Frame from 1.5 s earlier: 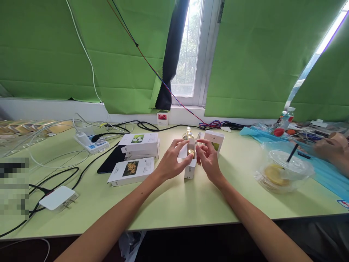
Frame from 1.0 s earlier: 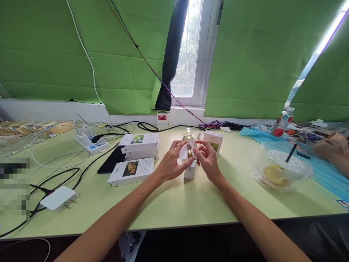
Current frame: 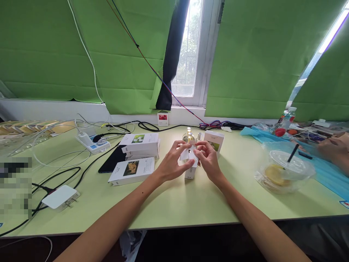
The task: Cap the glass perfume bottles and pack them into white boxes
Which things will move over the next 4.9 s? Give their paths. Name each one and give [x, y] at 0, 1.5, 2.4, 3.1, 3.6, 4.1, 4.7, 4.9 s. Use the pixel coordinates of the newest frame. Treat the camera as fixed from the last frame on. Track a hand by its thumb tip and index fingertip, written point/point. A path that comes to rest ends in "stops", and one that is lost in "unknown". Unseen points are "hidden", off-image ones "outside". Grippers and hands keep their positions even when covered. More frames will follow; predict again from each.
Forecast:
left hand: [193, 160]/[193, 146] [191, 154]/[192, 147] [189, 152]/[191, 147] stops
right hand: [194, 150]/[196, 147] [195, 147]/[195, 152] [194, 148]/[194, 151] [194, 148]/[196, 142] [193, 149]/[194, 140] [193, 150]/[191, 143] stops

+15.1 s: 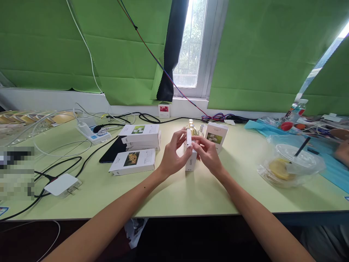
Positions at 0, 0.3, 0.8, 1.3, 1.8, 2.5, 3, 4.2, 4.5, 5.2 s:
left hand: [194, 147]/[190, 134] [194, 149]/[193, 138] [194, 148]/[193, 137] [196, 150]/[193, 137] [196, 150]/[195, 137] stops
right hand: [192, 143]/[189, 141] [193, 144]/[189, 142] [193, 143]/[191, 142] [196, 140]/[195, 142] [199, 137]/[196, 142] [196, 137]/[195, 138] stops

